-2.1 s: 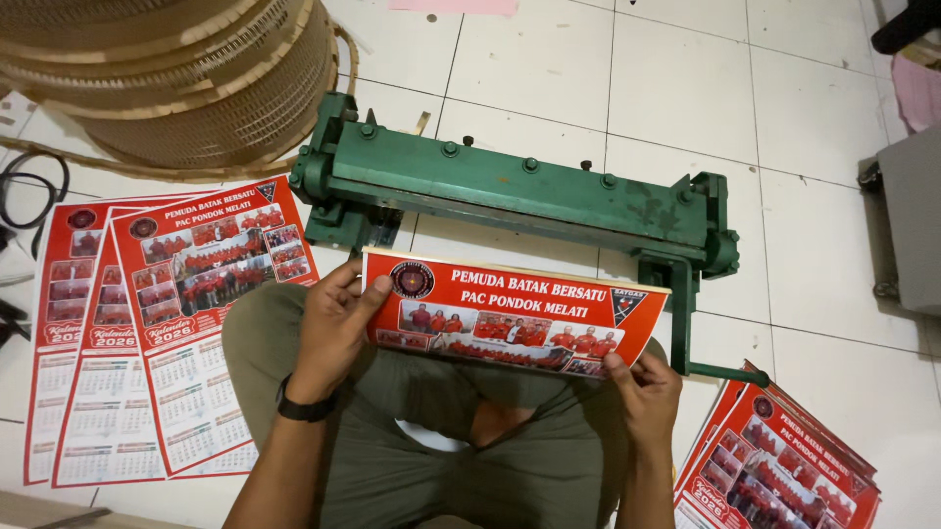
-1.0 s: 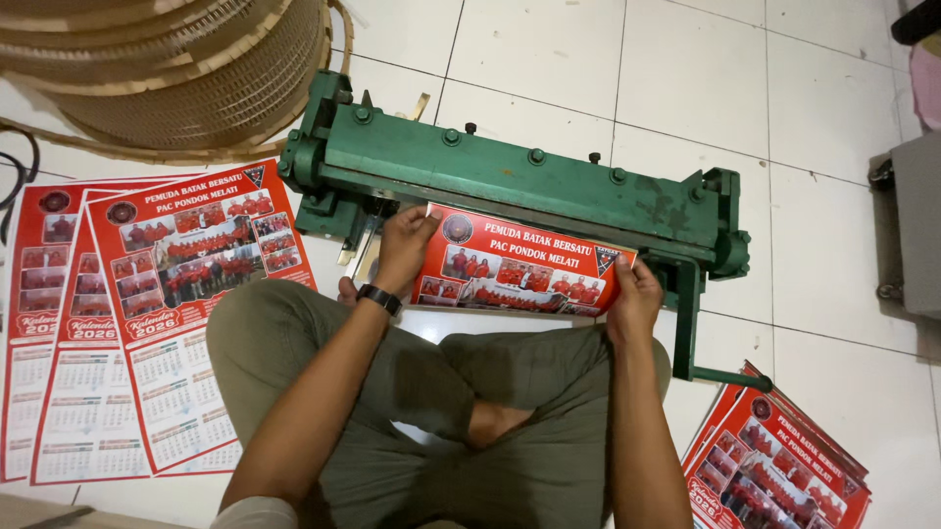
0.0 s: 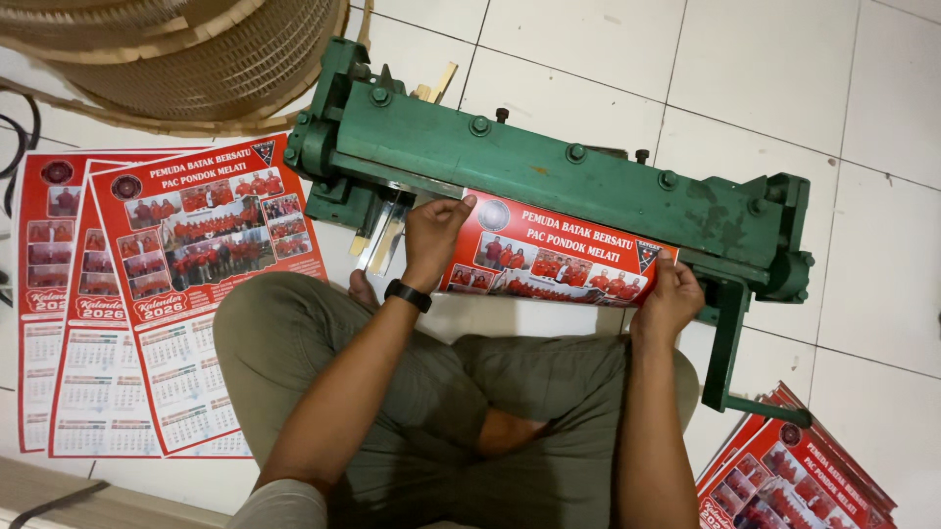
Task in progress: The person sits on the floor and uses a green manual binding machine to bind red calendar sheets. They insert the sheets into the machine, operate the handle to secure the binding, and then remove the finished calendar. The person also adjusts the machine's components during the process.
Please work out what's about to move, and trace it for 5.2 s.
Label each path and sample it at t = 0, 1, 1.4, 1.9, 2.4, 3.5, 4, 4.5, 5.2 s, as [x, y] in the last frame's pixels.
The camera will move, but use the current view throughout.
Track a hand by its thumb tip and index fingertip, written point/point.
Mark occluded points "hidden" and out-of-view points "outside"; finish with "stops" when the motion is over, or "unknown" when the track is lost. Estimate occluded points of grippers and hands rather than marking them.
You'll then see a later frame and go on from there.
green binding machine lever handle: [716, 395] [716, 395] [716, 395] [716, 395] [721, 390] [759, 406] [801, 416] [825, 408] [829, 410]
left hand: [475, 205]/[472, 215] [479, 212]/[472, 214] [461, 216]/[462, 214] [599, 292]/[587, 247] [600, 284]/[587, 242] [604, 278]/[585, 237] stops
right hand: [665, 260]/[661, 271] [660, 260]/[654, 272] [661, 262]/[659, 271] [659, 260]/[658, 265] [799, 392]/[845, 437] [843, 429]/[809, 444] [903, 412]/[892, 433] [917, 408]/[908, 421] [928, 402]/[913, 429]

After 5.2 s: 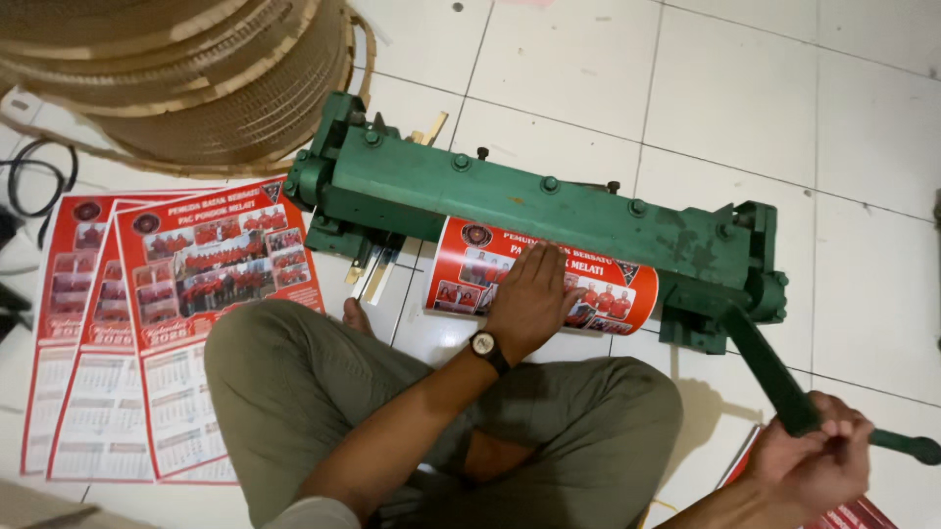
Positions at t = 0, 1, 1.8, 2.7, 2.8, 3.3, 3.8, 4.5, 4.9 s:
red calendar sheet: [541, 279] [540, 298] [514, 377] outside outside outside outside outside outside
green binding machine lever handle: [797, 414] [709, 415] [715, 424] stops
left hand: [586, 300]/[565, 257] [571, 302]/[564, 266] [440, 294]/[445, 285] [322, 416]/[362, 407] [314, 424]/[356, 414] [278, 375]/[295, 376] [248, 450]/[279, 450] outside outside
right hand: [891, 402]/[879, 429] [757, 436]/[779, 462] [654, 339]/[657, 329] [645, 462]/[655, 447] [656, 486]/[669, 483] [752, 497]/[738, 507] [673, 528]/[686, 483] outside outside

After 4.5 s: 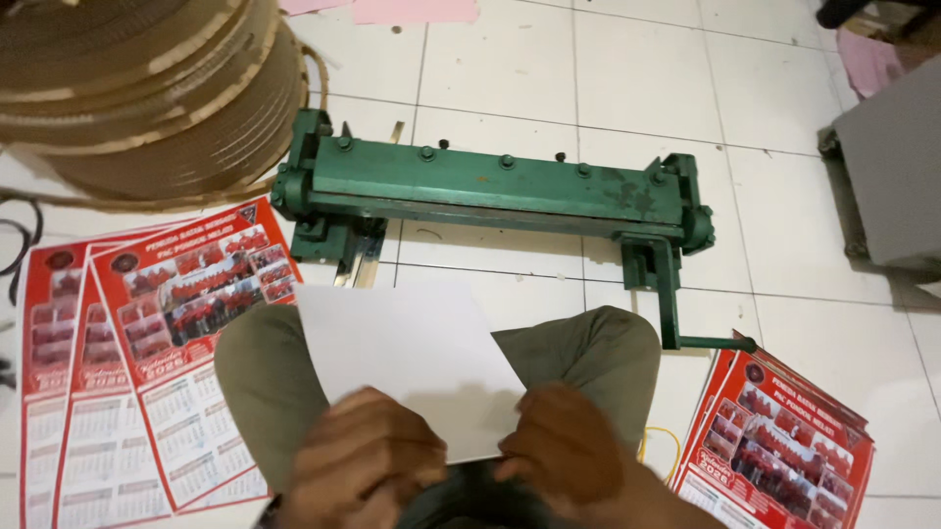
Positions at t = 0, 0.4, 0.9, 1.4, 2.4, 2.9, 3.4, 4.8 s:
red calendar sheet: [415, 367] [400, 359] [406, 370] [578, 379] [761, 480] [781, 470] stops
green binding machine lever handle: [670, 338] [670, 338] [670, 338] [670, 338] [670, 338] [686, 336] [756, 278] [672, 328]
left hand: [436, 471]/[439, 477] [467, 476]/[472, 493] [516, 498]/[491, 507] outside [421, 209]/[416, 221] [418, 207]/[408, 228] [417, 196]/[416, 204] [415, 213]/[403, 237]
right hand: [502, 481]/[509, 458] [481, 504]/[485, 457] [505, 493]/[527, 489] [769, 439]/[756, 357] [813, 495]/[832, 514] [743, 337]/[745, 339] [823, 273]/[831, 279] [746, 333]/[733, 343]

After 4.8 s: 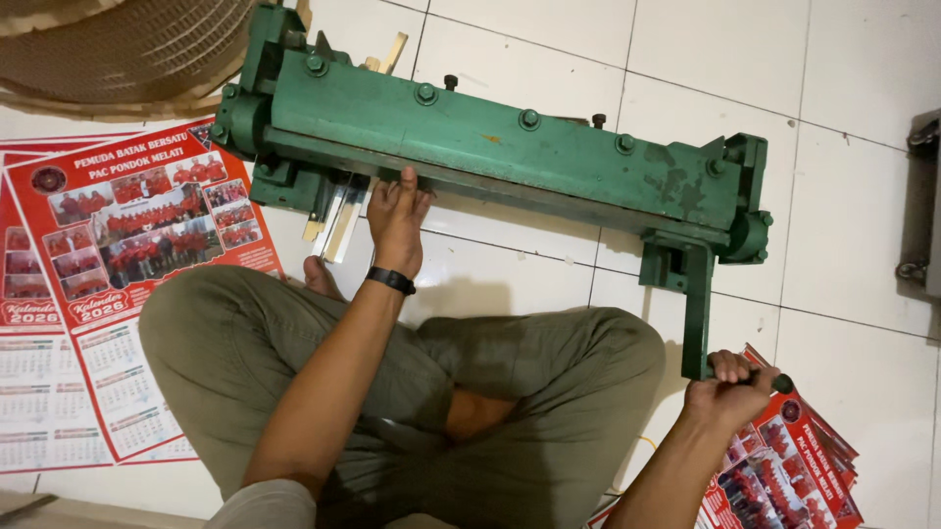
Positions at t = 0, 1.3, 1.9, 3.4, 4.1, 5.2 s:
left hand: [410, 181]/[393, 206] [470, 102]/[463, 99] [473, 104]/[455, 102] [474, 88]/[464, 100] [462, 90]/[456, 58] [417, 182]/[423, 147]
right hand: [775, 372]/[756, 382] [593, 132]/[596, 125] [598, 136]/[596, 134] [596, 126]/[598, 131] [618, 114]/[635, 96] [633, 179]/[633, 164]

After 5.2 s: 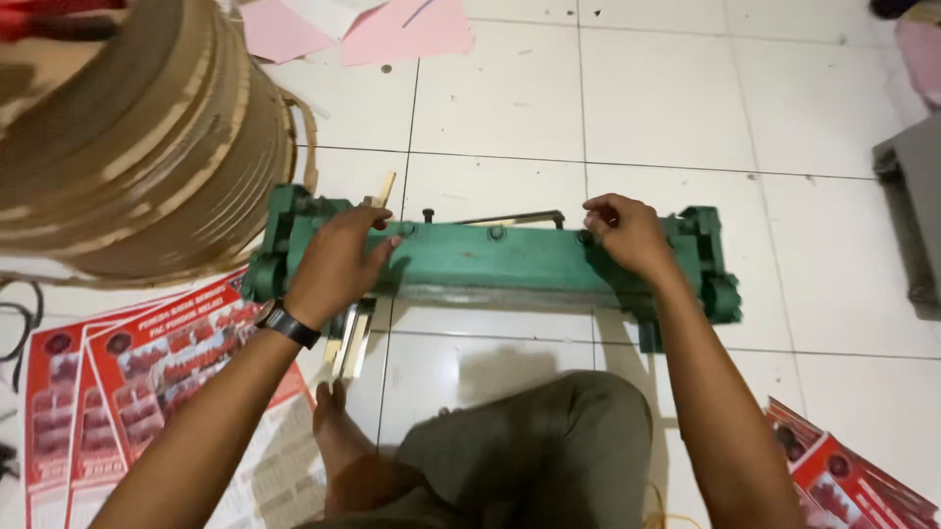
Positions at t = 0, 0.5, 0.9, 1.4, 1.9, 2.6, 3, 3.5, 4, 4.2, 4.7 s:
black adjustment bolt: [428, 216] [431, 172] [440, 143] [441, 163] [442, 168] [445, 182] [445, 184] [444, 206] [444, 202] [442, 214] [442, 216]
black adjustment bolt: [559, 220] [559, 220] [559, 220] [559, 220] [559, 220] [559, 220] [559, 220] [559, 220] [559, 220] [585, 214] [590, 228]
left hand: [392, 254]/[395, 223] [436, 208]/[440, 216] [438, 201]/[437, 189] [437, 213]/[431, 193] [438, 207]/[433, 189] [439, 203]/[446, 198] [446, 194]/[436, 208] [442, 216]/[426, 223] [448, 207]/[441, 221] [450, 226]/[422, 229] [445, 213]/[450, 229]
right hand: [592, 228]/[590, 214] [504, 172]/[494, 175] [446, 183]/[438, 189] [447, 195]/[440, 207] [450, 197]/[438, 206] [448, 207]/[437, 219] [448, 199]/[437, 212] [445, 213]/[452, 219] [488, 181]/[485, 191] [592, 220]/[586, 234] [595, 234]/[612, 248]

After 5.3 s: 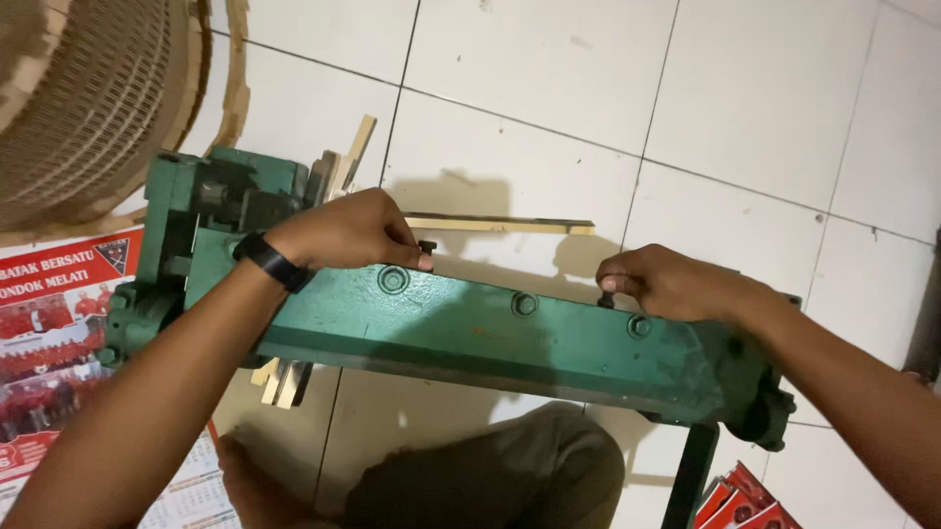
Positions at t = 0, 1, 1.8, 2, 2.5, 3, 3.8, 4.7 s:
left hand: [433, 272]/[420, 277] [602, 315]/[600, 302] [610, 309]/[604, 286] [606, 307]/[599, 298] [617, 286]/[607, 293] [614, 281]/[606, 297] [615, 268]/[621, 288] [623, 269]/[614, 288]
right hand: [604, 287]/[593, 296] [615, 293]/[602, 278] [610, 285]/[601, 291] [614, 287]/[603, 292] [615, 287]/[607, 299] [617, 286]/[613, 304] [614, 287]/[606, 296] [612, 284]/[610, 306]

